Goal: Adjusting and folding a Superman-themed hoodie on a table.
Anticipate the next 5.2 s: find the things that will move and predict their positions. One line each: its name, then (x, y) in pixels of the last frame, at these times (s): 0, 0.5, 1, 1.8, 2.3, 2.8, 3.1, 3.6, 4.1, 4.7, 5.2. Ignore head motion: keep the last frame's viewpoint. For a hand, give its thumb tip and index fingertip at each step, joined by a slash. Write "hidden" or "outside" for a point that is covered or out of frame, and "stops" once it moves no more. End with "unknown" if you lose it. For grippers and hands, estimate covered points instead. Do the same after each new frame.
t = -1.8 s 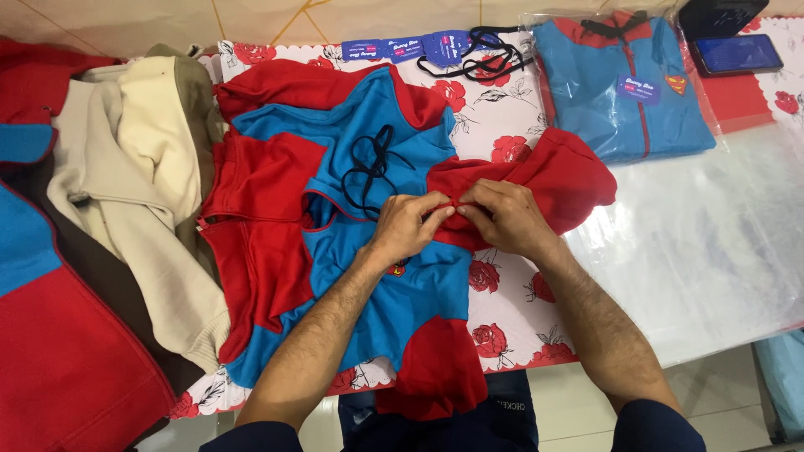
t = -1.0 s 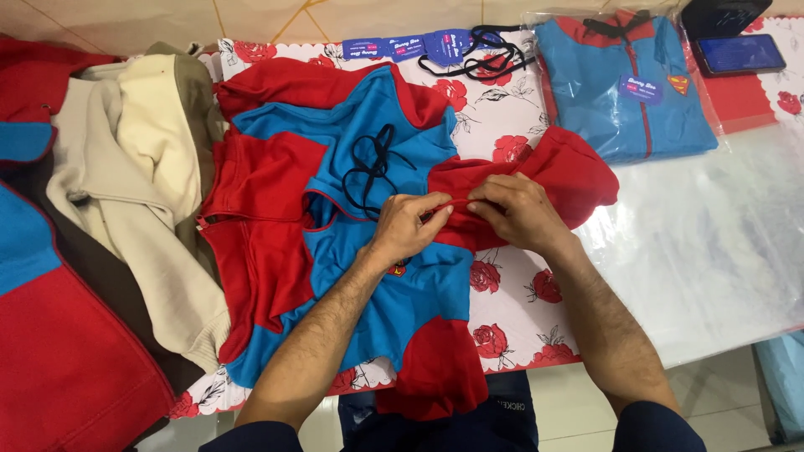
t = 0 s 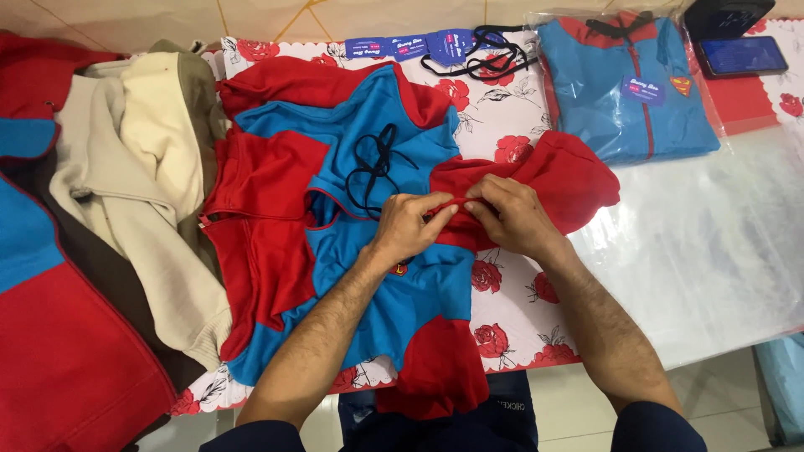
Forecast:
left hand: (455, 202)/(456, 202) (453, 204)/(458, 202) (449, 205)/(448, 214) (453, 209)/(457, 206) (454, 209)/(458, 211) (446, 208)/(436, 209) (463, 209)/(459, 200) (454, 208)/(456, 206) (455, 208)/(456, 210) (456, 214)/(457, 216) (456, 207)/(458, 208)
right hand: (468, 205)/(466, 202) (470, 205)/(470, 203) (474, 202)/(473, 204) (471, 205)/(472, 205) (465, 205)/(465, 205) (478, 198)/(481, 198) (467, 208)/(471, 207) (474, 207)/(478, 207) (471, 209)/(472, 205) (462, 215)/(460, 213) (465, 209)/(464, 210)

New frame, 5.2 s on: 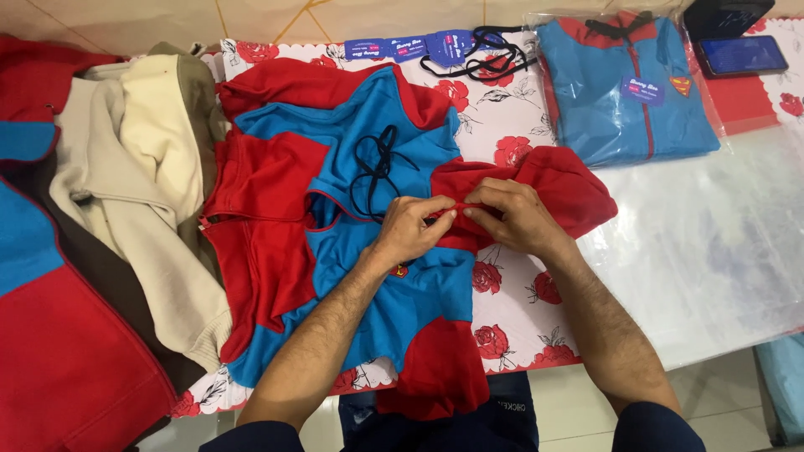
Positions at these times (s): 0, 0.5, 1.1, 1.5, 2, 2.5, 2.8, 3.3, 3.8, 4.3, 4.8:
left hand: (455, 208)/(458, 209) (453, 206)/(445, 213) (443, 200)/(413, 213) (454, 204)/(440, 174) (466, 218)/(468, 219) (470, 219)/(460, 217) (464, 214)/(463, 214) (463, 214)/(459, 223) (457, 211)/(459, 216) (457, 214)/(452, 221) (459, 209)/(464, 210)
right hand: (464, 210)/(463, 211) (481, 204)/(480, 202) (498, 195)/(498, 192) (487, 201)/(487, 199) (477, 216)/(478, 212) (482, 212)/(482, 211) (476, 216)/(476, 214) (473, 217)/(469, 214) (476, 209)/(473, 209) stops

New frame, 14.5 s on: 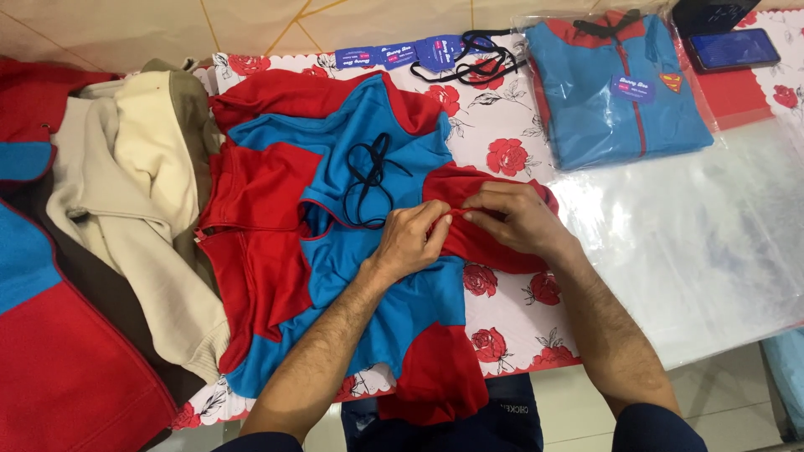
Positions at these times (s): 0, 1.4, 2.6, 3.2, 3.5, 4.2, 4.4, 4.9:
left hand: (449, 214)/(450, 221) (429, 205)/(425, 194) (392, 194)/(404, 185) (467, 224)/(468, 211) (459, 216)/(458, 214) (452, 216)/(452, 222) (453, 217)/(451, 226) (448, 217)/(442, 225)
right hand: (466, 214)/(462, 213) (507, 183)/(507, 182) (531, 166)/(532, 161) (474, 216)/(470, 218) (474, 214)/(468, 214) (469, 217)/(463, 216) (463, 218)/(458, 219) (468, 213)/(464, 217)

